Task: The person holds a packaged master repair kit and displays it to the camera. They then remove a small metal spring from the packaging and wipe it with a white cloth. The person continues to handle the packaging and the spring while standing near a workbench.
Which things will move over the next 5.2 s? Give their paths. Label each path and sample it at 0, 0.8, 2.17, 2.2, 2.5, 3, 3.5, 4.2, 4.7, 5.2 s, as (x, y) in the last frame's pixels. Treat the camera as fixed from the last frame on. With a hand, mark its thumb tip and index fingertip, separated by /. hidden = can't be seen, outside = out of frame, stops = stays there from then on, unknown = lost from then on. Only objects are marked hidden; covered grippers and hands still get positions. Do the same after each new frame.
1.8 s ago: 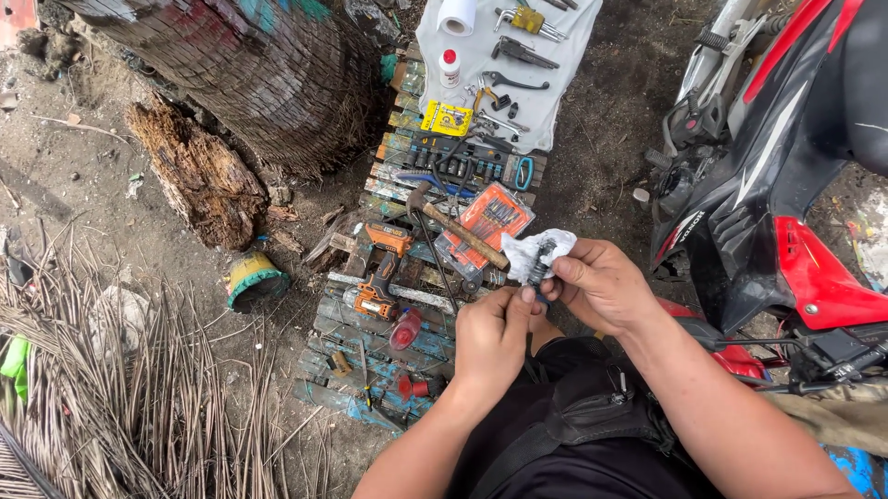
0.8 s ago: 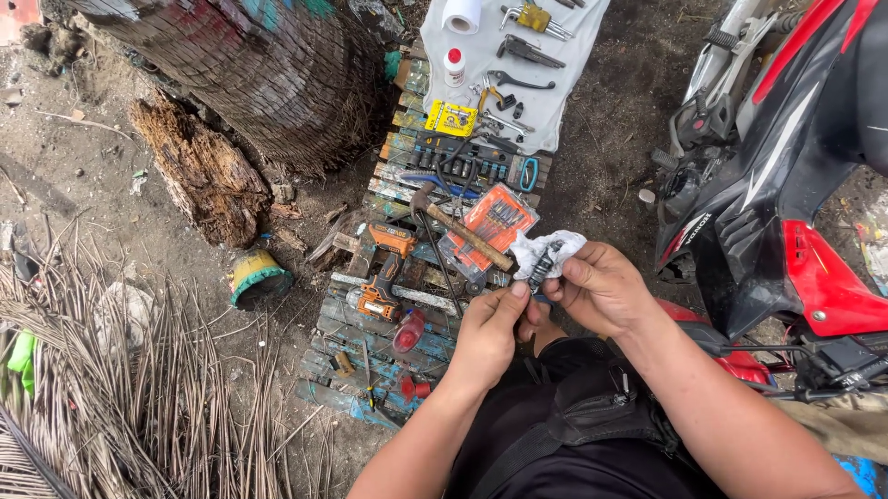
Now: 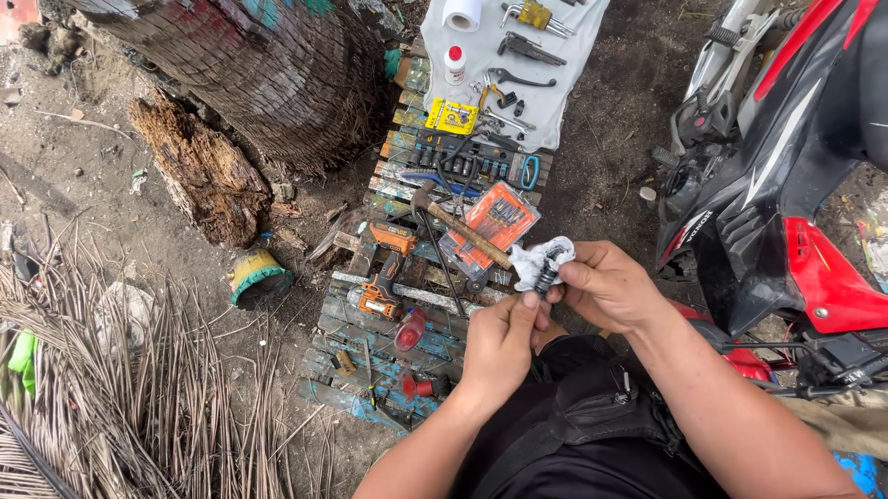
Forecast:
dark metal piston with spring: (544, 279) (535, 276) (517, 264) (517, 264) (509, 265) (521, 255) (526, 255) (519, 254) (524, 260) (522, 264)
left hand: (529, 293)/(546, 330) (522, 285)/(540, 322) (516, 285)/(504, 288) (516, 283)/(504, 287) (496, 269)/(516, 293) (514, 271)/(508, 277) (506, 269)/(512, 268) (499, 269)/(512, 275) (521, 295)/(505, 290) (509, 287)/(529, 324)
right hand: (561, 269)/(548, 274) (556, 253)/(549, 267) (537, 254)/(534, 264) (538, 251)/(534, 262) (551, 240)/(547, 240) (524, 257)/(518, 240) (534, 262)/(525, 240) (530, 274)/(519, 245) (522, 282)/(517, 258) (533, 287)/(532, 259)

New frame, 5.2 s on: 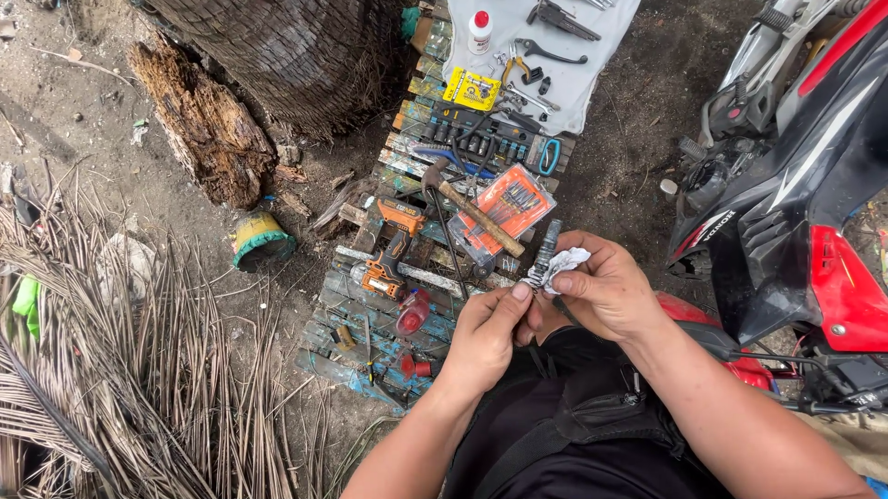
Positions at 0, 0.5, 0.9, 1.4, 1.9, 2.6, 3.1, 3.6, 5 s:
crumpled white cloth: (563, 265) (572, 274) (561, 290) (558, 299) (552, 291) (562, 285) (558, 283) (551, 252) hidden
dark metal piston with spring: (541, 261) (548, 282) (527, 290) (523, 285) (532, 298) (565, 307) (555, 294) (523, 262) hidden
left hand: (525, 285)/(543, 324) (534, 290)/(541, 305) (529, 288)/(531, 267) (517, 281)/(525, 268) (517, 292)/(519, 286) (533, 291)/(538, 285) (527, 281)/(531, 269) (508, 256)/(508, 252) (543, 117)/(518, 127)
right hand: (550, 285)/(551, 255) (547, 296)/(545, 264) (543, 317)/(545, 281) (548, 313)/(538, 288) (540, 292)/(544, 283) (550, 287)/(543, 300) (559, 282)/(537, 301) (546, 247)/(538, 255) (535, 75)/(545, 104)

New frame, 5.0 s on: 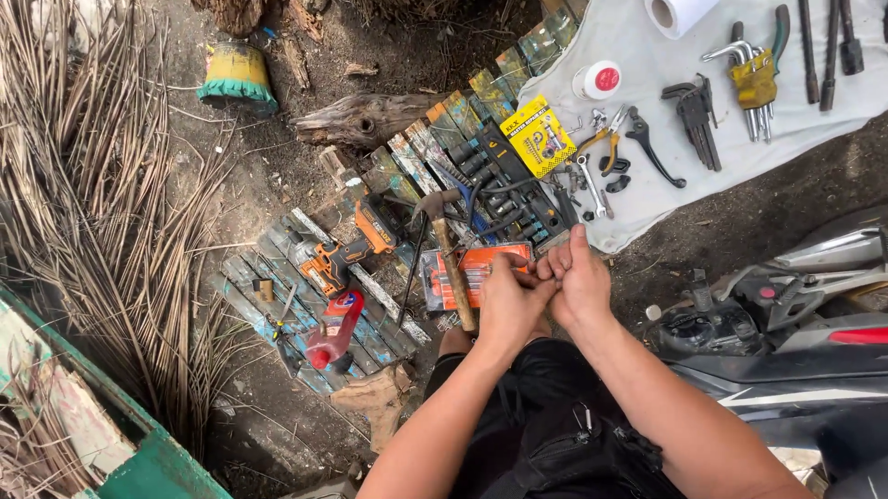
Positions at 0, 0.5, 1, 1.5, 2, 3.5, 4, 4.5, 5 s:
crumpled white cloth: hidden hidden (591, 184) (601, 228) (601, 220) (478, 420) (617, 233) hidden hidden
dark metal piston with spring: hidden hidden (507, 189) hidden hidden hidden hidden hidden (573, 193)
yellow master repair kit package: (537, 136) (537, 136) (537, 136) (536, 136) (505, 187) (406, 472) (452, 326) (478, 338) (451, 349)
left hand: (553, 284)/(525, 265) (562, 287)/(538, 256) (519, 190)/(504, 186) (533, 150)/(503, 153) (501, 197)/(487, 176) (404, 477)/(410, 432) (449, 334)/(449, 304) (472, 352)/(470, 322) (445, 357)/(445, 338)
right hand: (583, 224)/(567, 267) (578, 232)/(544, 252) (595, 198)/(587, 177) (606, 245)/(598, 212) (600, 232)/(610, 209) (467, 429)/(479, 392) (611, 233)/(621, 228) (594, 195)/(598, 191) (575, 203)/(578, 200)

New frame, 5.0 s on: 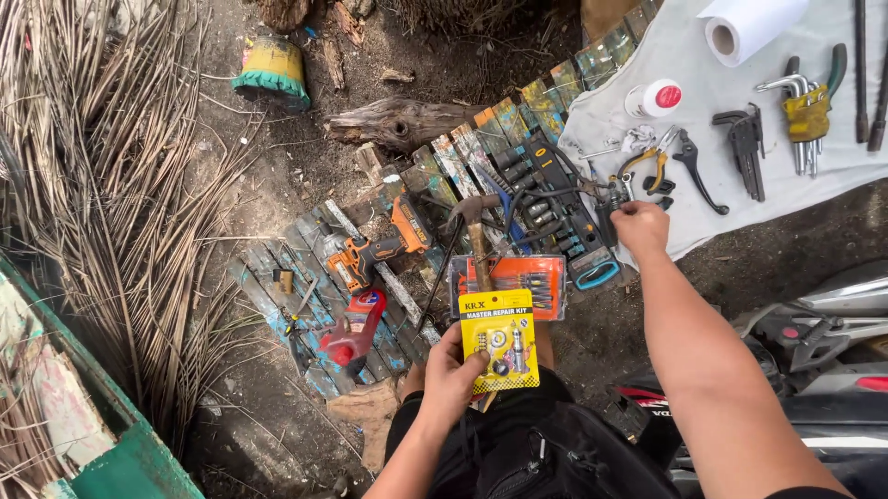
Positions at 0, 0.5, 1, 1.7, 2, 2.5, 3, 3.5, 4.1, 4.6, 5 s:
dark metal piston with spring: (615, 202) (470, 381) outside outside outside outside outside outside outside stops
yellow master repair kit package: (498, 341) (310, 415) outside outside outside outside outside outside outside outside outside
left hand: (489, 350)/(487, 331) (301, 440)/(307, 387) outside outside outside outside outside outside outside outside outside
right hand: (616, 213)/(618, 210) (468, 409)/(472, 399) outside outside outside outside outside outside outside stops

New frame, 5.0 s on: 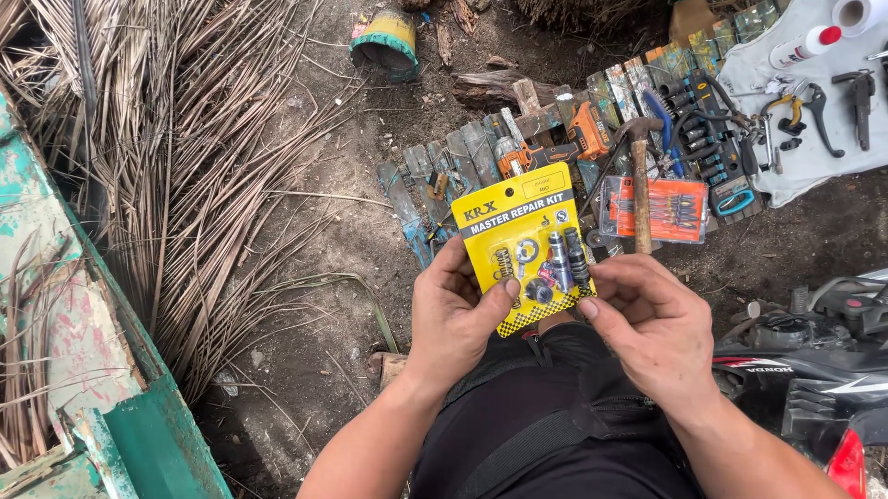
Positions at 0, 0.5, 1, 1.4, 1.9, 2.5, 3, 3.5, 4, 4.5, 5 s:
dark metal piston with spring: (577, 262) (580, 268) (573, 268) (639, 302) (748, 264) (757, 229) (734, 251) (740, 245) (753, 234) (761, 240) (761, 244)
yellow master repair kit package: (526, 248) (525, 249) (520, 242) (557, 254) (677, 236) (695, 216) (701, 227) (710, 221) (723, 215) (736, 220) (735, 223)
left hand: (518, 281)/(500, 232) (519, 294)/(499, 243) (509, 274)/(492, 229) (548, 270)/(534, 236) (659, 233)/(649, 185) (677, 228)/(657, 173) (678, 244)/(663, 189) (687, 244)/(664, 181) (701, 243)/(674, 181) (710, 253)/(681, 186) (709, 255)/(684, 189)
right hand: (588, 300)/(596, 271) (587, 300)/(596, 272) (592, 301)/(591, 274) (656, 315)/(643, 292) (764, 272)/(749, 239) (765, 211)/(790, 191) (765, 243)/(769, 219) (741, 299)/(761, 247) (751, 295)/(774, 246) (753, 300)/(782, 252) (753, 304)/(782, 256)

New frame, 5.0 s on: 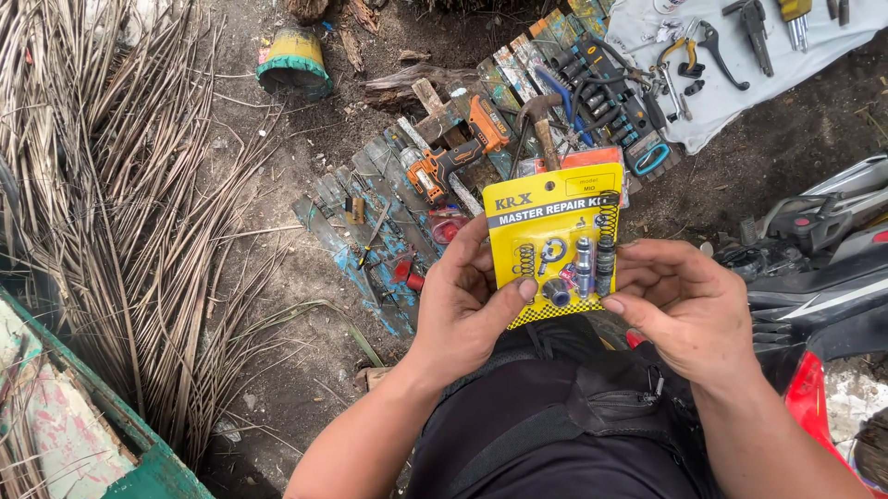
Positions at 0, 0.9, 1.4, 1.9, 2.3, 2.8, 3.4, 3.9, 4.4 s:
dark metal piston with spring: (606, 245) (597, 247) (590, 250) (583, 249) (584, 254) (592, 260) (585, 266) (604, 271) (598, 341)
yellow master repair kit package: (554, 245) (545, 245) (538, 249) (530, 249) (534, 255) (542, 264) (544, 269) (528, 266) (521, 258)
left hand: (530, 286)/(508, 216) (526, 282)/(505, 215) (516, 290)/(496, 225) (512, 286)/(494, 221) (513, 286)/(500, 223) (523, 301)/(505, 234) (527, 293)/(516, 233) (503, 268)/(486, 207) (503, 257)/(496, 220)
right hand: (609, 307)/(625, 256) (600, 306)/(615, 257) (590, 306)/(608, 258) (587, 309)/(602, 256) (596, 316)/(606, 261) (601, 320)/(613, 269) (610, 281)/(602, 268) (608, 273)/(605, 235) (578, 341)/(597, 334)

